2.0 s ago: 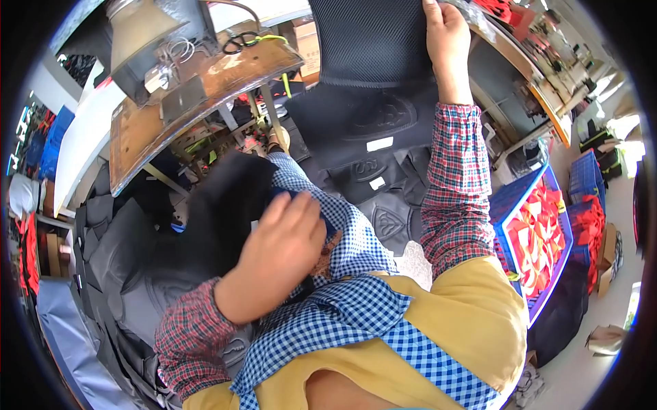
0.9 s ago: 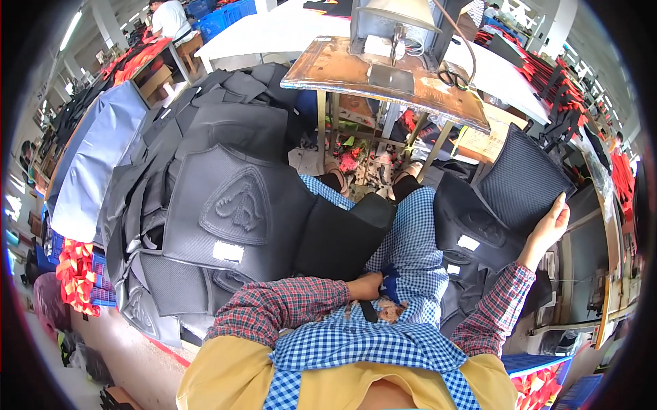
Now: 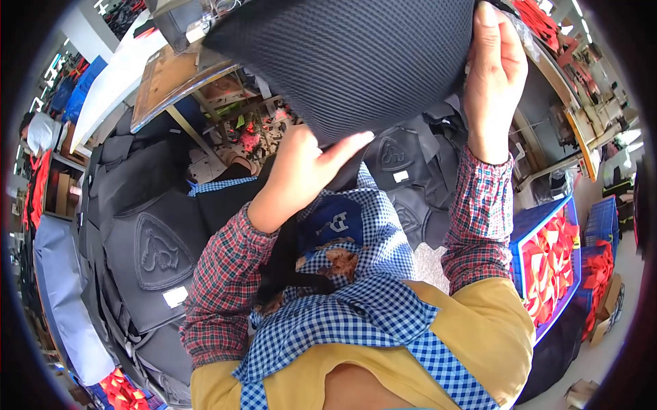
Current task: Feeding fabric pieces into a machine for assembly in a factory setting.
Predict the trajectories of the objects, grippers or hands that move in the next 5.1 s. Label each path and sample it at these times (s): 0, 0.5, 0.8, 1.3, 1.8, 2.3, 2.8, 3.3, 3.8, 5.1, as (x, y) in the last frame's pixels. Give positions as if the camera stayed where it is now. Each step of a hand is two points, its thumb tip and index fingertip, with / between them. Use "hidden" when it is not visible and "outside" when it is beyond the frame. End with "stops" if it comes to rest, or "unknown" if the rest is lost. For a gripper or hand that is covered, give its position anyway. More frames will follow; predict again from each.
black embossed fabric panel with mesh: (354, 82) (233, 81) (214, 90) (210, 104) (207, 116) (215, 102) (313, 93) (321, 125) (316, 133) (306, 154)
left hand: (365, 139)/(360, 127) (201, 130)/(201, 118) (166, 151)/(170, 134) unknown
right hand: (488, 12)/(467, 15) (393, 254)/(390, 249) (384, 235)/(377, 225) (391, 205)/(387, 197) (406, 188)/(405, 182) (416, 158)/(415, 154) (439, 47)/(427, 38) (432, 88)/(419, 70) (406, 84)/(393, 73) (348, 79)/(341, 79)

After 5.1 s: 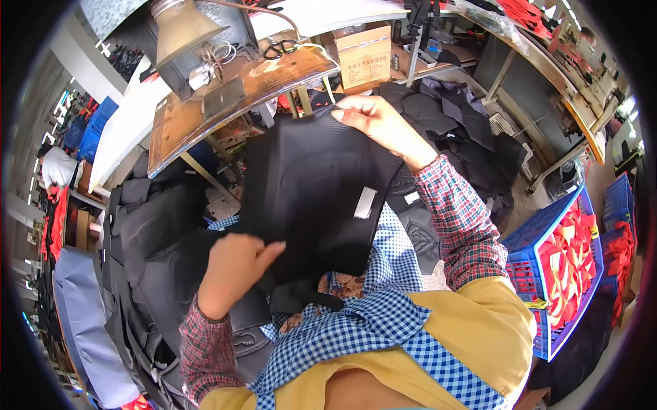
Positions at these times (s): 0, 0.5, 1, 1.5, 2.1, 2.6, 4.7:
black embossed fabric panel with mesh: (308, 195) (324, 193) (319, 196) (321, 201) (321, 202) (319, 209) (552, 210)
left hand: (281, 244)/(258, 260) (310, 116)/(306, 91) (298, 126)/(305, 120) (297, 133)/(306, 126) (301, 134)/(309, 127) (301, 138)/(309, 127) (400, 401)/(434, 392)
right hand: (337, 120)/(332, 120) (337, 107)/(328, 109) (323, 124)/(316, 120) (322, 124)/(314, 125) (322, 134)/(314, 130) (322, 132)/(313, 135) (524, 233)/(522, 233)

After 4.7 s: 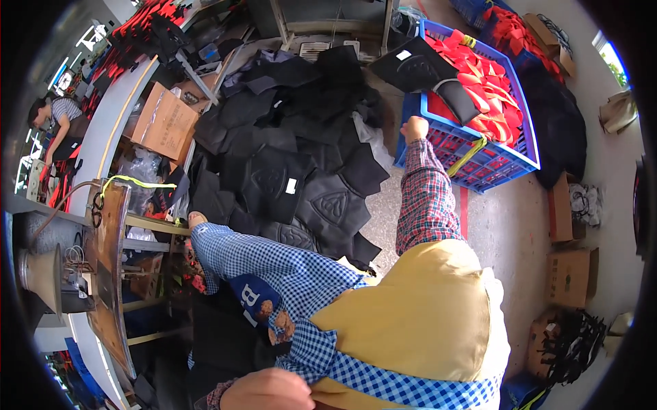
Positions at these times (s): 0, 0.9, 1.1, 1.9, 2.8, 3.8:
black embossed fabric panel with mesh: hidden (229, 394) (239, 395) (189, 408) (244, 371) (142, 298)
black embossed fabric panel with mesh: hidden outside outside hidden hidden (180, 341)
left hand: outside (266, 377)/(257, 367) (195, 351)/(178, 344) (162, 337)/(154, 325) (244, 254)/(239, 247) (136, 339)/(132, 326)
right hand: (407, 114)/(405, 115) (220, 332)/(200, 320) (205, 332)/(194, 326) (212, 235)/(207, 227) (234, 219)/(217, 194) (120, 283)/(125, 266)

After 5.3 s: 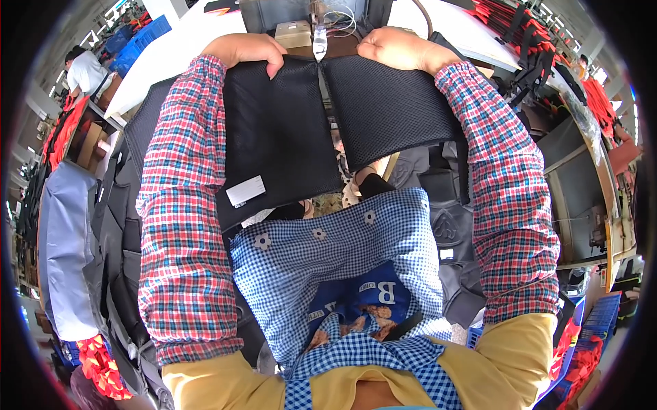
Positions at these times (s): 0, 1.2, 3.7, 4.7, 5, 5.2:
black embossed fabric panel with mesh: (395, 108) (490, 128) hidden hidden hidden hidden
black embossed fabric panel with mesh: (267, 138) (206, 165) (384, 264) (395, 113) (390, 107) (388, 106)
black embossed fabric panel with mesh: hidden (301, 165) hidden (272, 128) (273, 121) (269, 119)
left hand: (273, 72)/(273, 72) (165, 98)/(171, 100) (361, 213)/(337, 203) (292, 62)/(272, 72) (288, 55)/(270, 66) (287, 50)/(269, 61)
right hand: (357, 50)/(365, 57) (505, 70)/(508, 73) (437, 187)/(445, 180) (353, 63)/(364, 70) (347, 53)/(359, 62) (347, 51)/(359, 57)

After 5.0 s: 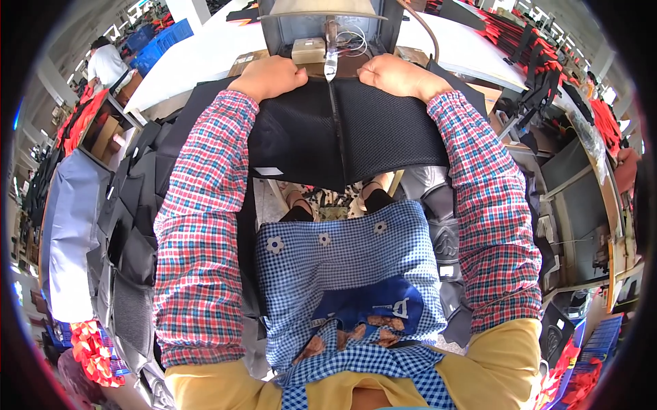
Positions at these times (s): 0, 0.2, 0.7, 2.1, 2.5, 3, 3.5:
black embossed fabric panel with mesh: (395, 125) (393, 124) (401, 118) (570, 256) (468, 293) hidden hidden
black embossed fabric panel with mesh: (285, 133) (282, 130) (273, 121) (415, 294) (360, 291) (427, 213) (405, 152)
black embossed fabric panel with mesh: hidden hidden hidden hidden hidden (287, 281) (266, 182)
left hand: (303, 71)/(286, 80) (302, 67)/(285, 75) (283, 60)/(267, 68) (455, 280)/(449, 252) (370, 271)/(374, 251) (322, 196)/(305, 159) (308, 136)/(308, 116)
right hand: (358, 73)/(369, 81) (357, 71)/(369, 77) (376, 65)/(380, 66) (609, 233)/(625, 211) (445, 235)/(445, 223) (408, 160)/(415, 161) (383, 95)/(390, 106)

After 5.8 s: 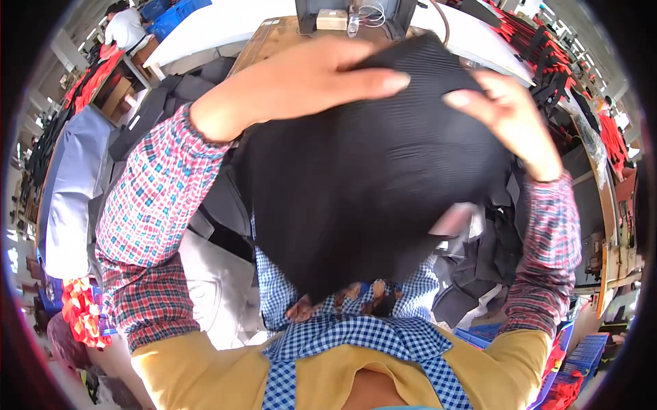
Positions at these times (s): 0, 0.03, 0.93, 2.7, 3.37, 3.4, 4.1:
black embossed fabric panel with mesh: (370, 169) (390, 183) (431, 308) (461, 271) (410, 166) (409, 160) (407, 102)
black embossed fabric panel with mesh: hidden hidden (238, 179) (289, 294) (268, 198) (268, 188) (298, 120)
left hand: (379, 99)/(362, 90) (370, 115)/(353, 105) (324, 333)/(350, 321) (281, 300)/(280, 249) (322, 126)/(317, 101) (317, 117)/(313, 97) (324, 62)/(316, 60)
right hand: (459, 99)/(456, 80) (474, 96)/(476, 86) (421, 291)/(448, 259) (471, 258)/(496, 205) (407, 109)/(421, 114) (405, 103)/(418, 109) (388, 53)/(396, 61)

